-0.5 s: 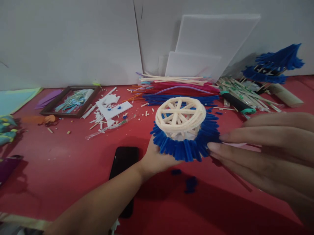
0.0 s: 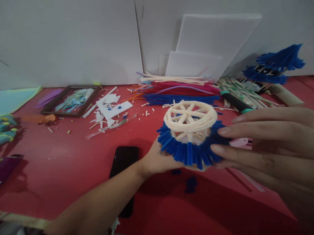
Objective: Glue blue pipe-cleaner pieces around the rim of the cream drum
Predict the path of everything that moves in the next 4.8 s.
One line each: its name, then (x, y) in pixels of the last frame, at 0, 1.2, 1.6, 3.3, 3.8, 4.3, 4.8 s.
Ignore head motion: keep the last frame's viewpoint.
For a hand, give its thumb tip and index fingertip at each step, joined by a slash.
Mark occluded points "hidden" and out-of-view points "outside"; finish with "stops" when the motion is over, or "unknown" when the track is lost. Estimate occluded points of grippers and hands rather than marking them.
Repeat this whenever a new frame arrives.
cream drum frame with blue fringe: (191, 134) (196, 137) (195, 136) (201, 139) (202, 141) (207, 147) (198, 140)
left hand: (215, 166)/(204, 118) (210, 166)/(213, 145) (209, 163)/(212, 129) (218, 184)/(221, 137) (222, 193)/(220, 145) (227, 198)/(228, 158) (214, 181)/(219, 138)

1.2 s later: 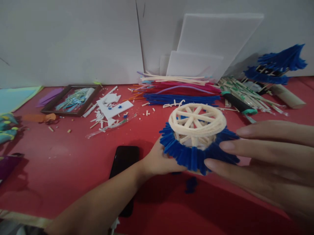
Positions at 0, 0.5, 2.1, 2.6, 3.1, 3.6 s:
cream drum frame with blue fringe: (197, 137) (196, 136) (202, 140) (203, 141) (208, 148) (199, 140)
left hand: (211, 166)/(214, 145) (210, 164)/(213, 130) (219, 185)/(222, 138) (224, 194)/(221, 146) (229, 199)/(229, 159) (215, 182)/(220, 138)

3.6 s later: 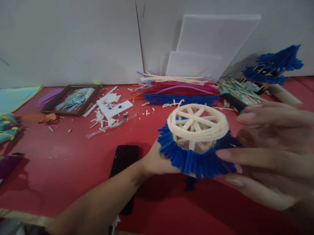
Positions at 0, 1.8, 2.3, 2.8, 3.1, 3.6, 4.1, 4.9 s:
cream drum frame with blue fringe: (197, 139) hidden (201, 142) (184, 126) (168, 117) (164, 114) (166, 113) (161, 113)
pink hot glue gun: hidden hidden hidden (227, 151) (227, 151) (294, 121) (298, 118) (268, 154)

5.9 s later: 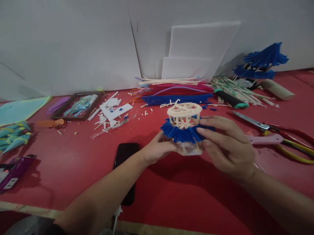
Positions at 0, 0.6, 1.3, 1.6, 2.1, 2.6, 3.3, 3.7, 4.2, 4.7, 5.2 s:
cream drum frame with blue fringe: (186, 129) (186, 128) (186, 128) (175, 122) (181, 125) (181, 122) (184, 136) (190, 130) (193, 131) (194, 134) (194, 130)
left hand: (184, 148)/(185, 135) (191, 150)/(197, 129) (194, 153)/(198, 130) (156, 120)/(175, 111) (161, 117)/(174, 113) (167, 120)/(171, 116) (163, 115)/(186, 137) (170, 116)/(191, 141) (184, 130)/(195, 147) (180, 128)/(199, 153) (185, 133)/(199, 144)
right hand: (201, 139)/(197, 129) (204, 145)/(198, 143) (210, 142)/(212, 137) (207, 127)/(203, 134) (191, 136)/(193, 123) (209, 128)/(196, 122) (203, 137)/(201, 130) (206, 128)/(204, 126) (212, 120)/(208, 114) (210, 120)/(206, 115) (206, 129)/(206, 118)

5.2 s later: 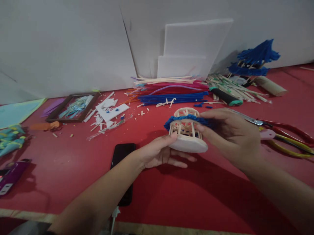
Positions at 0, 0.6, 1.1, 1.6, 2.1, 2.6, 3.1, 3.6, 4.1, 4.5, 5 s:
cream drum frame with blue fringe: (188, 129) (176, 125) (175, 125) (176, 126) (177, 127) (177, 124) (176, 123) (174, 123) (177, 124) (181, 120) (178, 124)
left hand: (179, 132)/(194, 142) (189, 150)/(186, 127) (185, 150)/(182, 123) (189, 153)/(181, 121) (192, 155)/(183, 125) (194, 152)/(187, 122) (188, 151)/(181, 124) (187, 150)/(178, 124) unknown
right hand: (200, 128)/(199, 117) (203, 149)/(205, 134) (203, 141)/(202, 134) (204, 137)/(200, 136) (206, 135)/(203, 134) (196, 145)/(196, 144) (196, 142)/(196, 143) (204, 138)/(205, 128) (203, 133)/(203, 135) (200, 137)/(199, 139) (195, 145)/(192, 144)

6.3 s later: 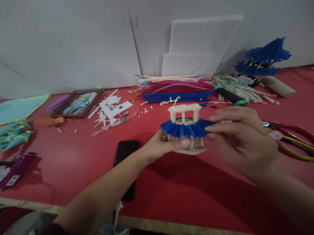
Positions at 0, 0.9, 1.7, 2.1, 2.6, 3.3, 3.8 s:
cream drum frame with blue fringe: (186, 128) (196, 131) (180, 122) (182, 122) (183, 124) (186, 132) (188, 135)
left hand: (193, 141)/(194, 131) (174, 120)/(193, 148) (196, 138)/(187, 114) (199, 145)/(191, 125) unknown
right hand: (206, 132)/(207, 131) (213, 115)/(211, 116) (200, 139)/(199, 140) (201, 140)/(200, 139) (196, 141)/(197, 140) (200, 133)/(199, 134) (198, 135)/(198, 134)

